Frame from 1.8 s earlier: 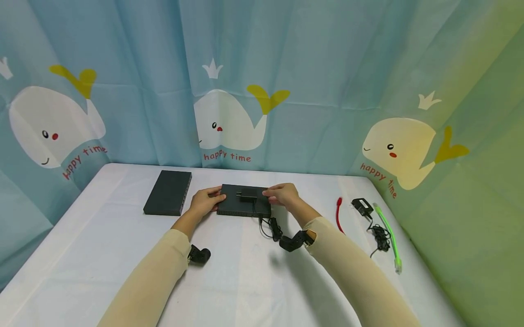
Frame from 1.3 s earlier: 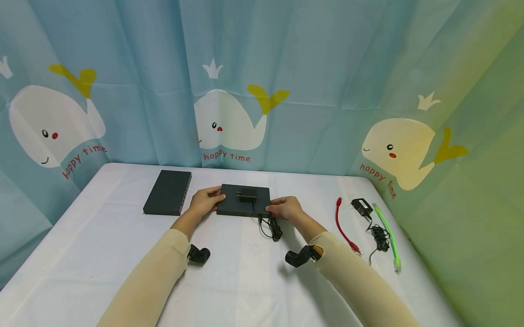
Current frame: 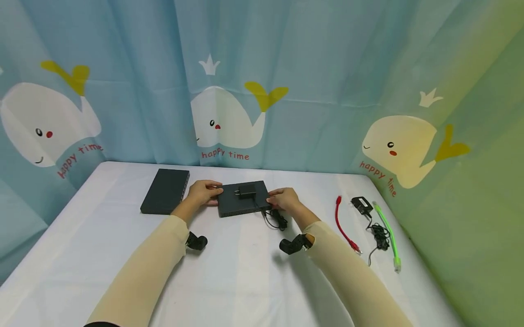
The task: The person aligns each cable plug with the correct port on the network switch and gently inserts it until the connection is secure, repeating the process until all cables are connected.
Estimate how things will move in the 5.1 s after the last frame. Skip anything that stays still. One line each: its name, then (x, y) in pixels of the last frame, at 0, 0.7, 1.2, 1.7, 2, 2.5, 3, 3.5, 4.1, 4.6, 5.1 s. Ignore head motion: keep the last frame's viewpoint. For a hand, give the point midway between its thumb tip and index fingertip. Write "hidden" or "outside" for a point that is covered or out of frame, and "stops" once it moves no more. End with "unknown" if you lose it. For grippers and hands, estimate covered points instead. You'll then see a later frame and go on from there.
left hand: (232, 187) (231, 195) (231, 195) (231, 195) (232, 190) (240, 190) (237, 194) (238, 201) (241, 207) (243, 207) (244, 182)
right hand: (278, 197) (280, 187) (265, 215) (261, 211) (261, 212) (260, 211) (264, 208) (268, 206) (272, 205) (271, 214) (271, 214)

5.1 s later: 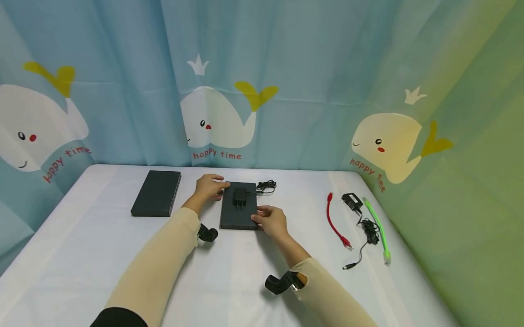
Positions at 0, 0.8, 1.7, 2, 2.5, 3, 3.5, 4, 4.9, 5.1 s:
left hand: (237, 182) (240, 184) (232, 189) (232, 189) (236, 181) (242, 184) (234, 188) (230, 191) stops
right hand: (264, 213) (265, 217) (273, 210) (273, 214) (272, 213) (272, 213) (273, 209) (275, 204) stops

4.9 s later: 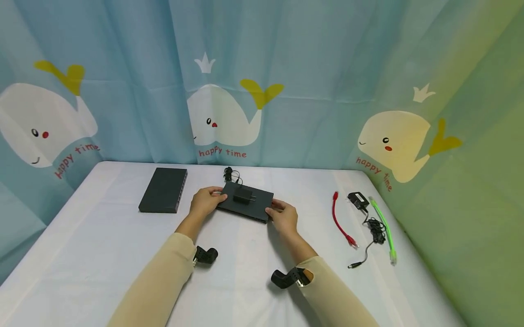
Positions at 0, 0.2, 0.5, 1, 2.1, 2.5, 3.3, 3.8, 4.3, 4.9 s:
black network switch with power adapter on top: (245, 202) (246, 201) (245, 199) (243, 191) (243, 186) stops
left hand: (234, 192) (234, 192) (233, 191) (232, 185) stops
right hand: (279, 205) (279, 203) (279, 200) (276, 191) (277, 185) (277, 185) (347, 186) (348, 198) unknown

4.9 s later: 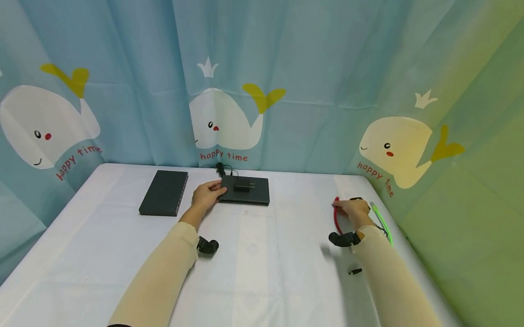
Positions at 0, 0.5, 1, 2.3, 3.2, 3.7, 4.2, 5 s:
red ethernet cable: (337, 226) (337, 226) (333, 230) (299, 235) (285, 238) (276, 239) (266, 240) (250, 238)
right hand: (350, 205) (347, 205) (335, 207) (305, 209) (290, 212) (282, 213) (272, 214) (255, 212)

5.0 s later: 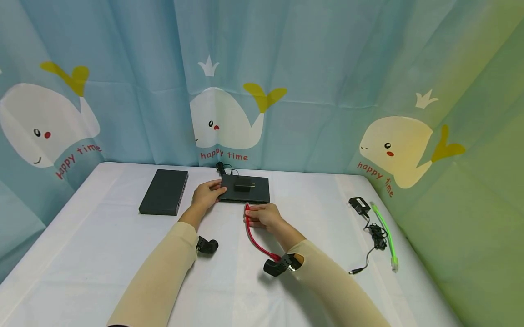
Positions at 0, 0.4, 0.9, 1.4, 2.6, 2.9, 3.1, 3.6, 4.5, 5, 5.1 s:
left hand: (234, 184) (234, 184) (234, 183) (234, 180) (235, 181) (235, 181) (235, 181) (235, 181) (235, 180) (213, 170) (196, 166)
right hand: (256, 211) (251, 210) (250, 207) (250, 208) (250, 206) (250, 206) (250, 207) (262, 198) (276, 193) stops

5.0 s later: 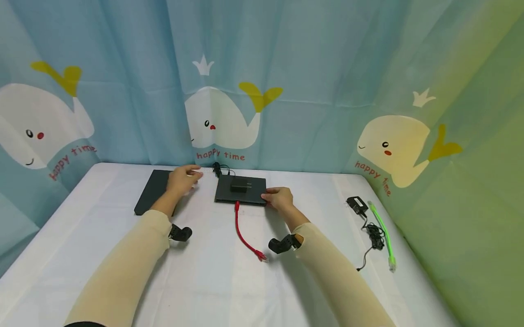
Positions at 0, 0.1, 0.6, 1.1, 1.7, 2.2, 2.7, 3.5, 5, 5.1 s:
black network switch with power adapter on top: (241, 190) (241, 190) (241, 190) (241, 190) (241, 190) (241, 190) (241, 190) (230, 190) (205, 189) (204, 189)
plain black network switch: (155, 191) (155, 191) (160, 193) (160, 195) (157, 213) (156, 233) (155, 252) stops
left hand: (209, 170) (192, 167) (154, 185) (156, 188) (153, 205) (152, 226) (150, 244) stops
right hand: (273, 193) (273, 193) (273, 193) (273, 193) (273, 193) (273, 193) (274, 192) (263, 193) (239, 192) (237, 192)

